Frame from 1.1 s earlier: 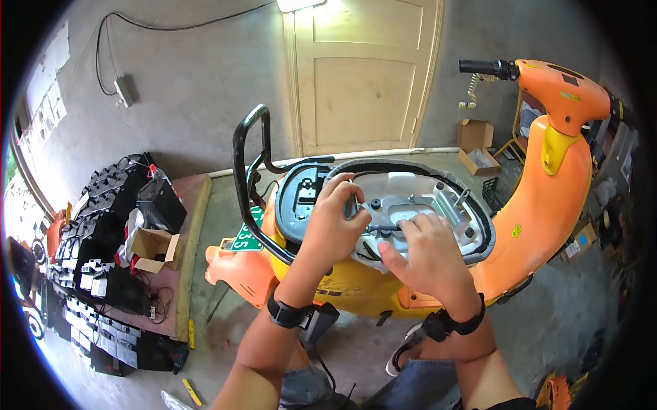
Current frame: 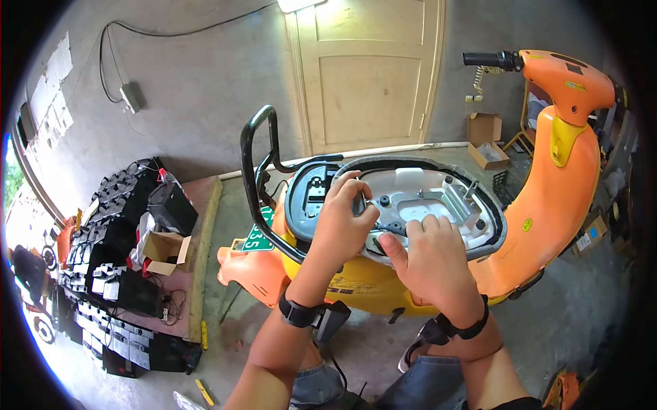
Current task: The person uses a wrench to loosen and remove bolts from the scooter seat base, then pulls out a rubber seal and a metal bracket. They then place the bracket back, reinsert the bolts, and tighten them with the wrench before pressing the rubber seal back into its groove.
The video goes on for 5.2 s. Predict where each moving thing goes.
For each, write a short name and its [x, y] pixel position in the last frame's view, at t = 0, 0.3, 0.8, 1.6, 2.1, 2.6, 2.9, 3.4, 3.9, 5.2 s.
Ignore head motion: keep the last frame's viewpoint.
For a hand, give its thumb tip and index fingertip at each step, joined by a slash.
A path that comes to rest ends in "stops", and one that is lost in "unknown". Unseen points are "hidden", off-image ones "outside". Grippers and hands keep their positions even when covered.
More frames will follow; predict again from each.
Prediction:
right hand: [382, 240]/[414, 239] [389, 233]/[414, 236] [401, 228]/[417, 246] [415, 229]/[411, 226] [414, 220]/[409, 218] [409, 219]/[409, 219] [399, 218]/[416, 231] [385, 246]/[406, 216] [385, 242]/[413, 234] [405, 226]/[415, 233]

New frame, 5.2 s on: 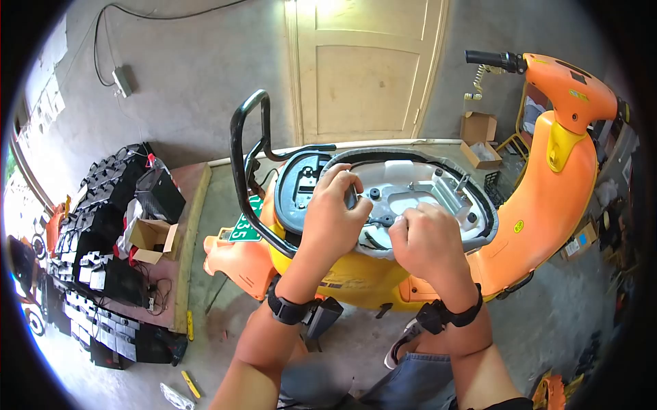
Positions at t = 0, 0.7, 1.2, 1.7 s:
right hand: [399, 221]/[408, 229] [387, 219]/[406, 232] [363, 220]/[398, 227] [383, 215]/[398, 231]

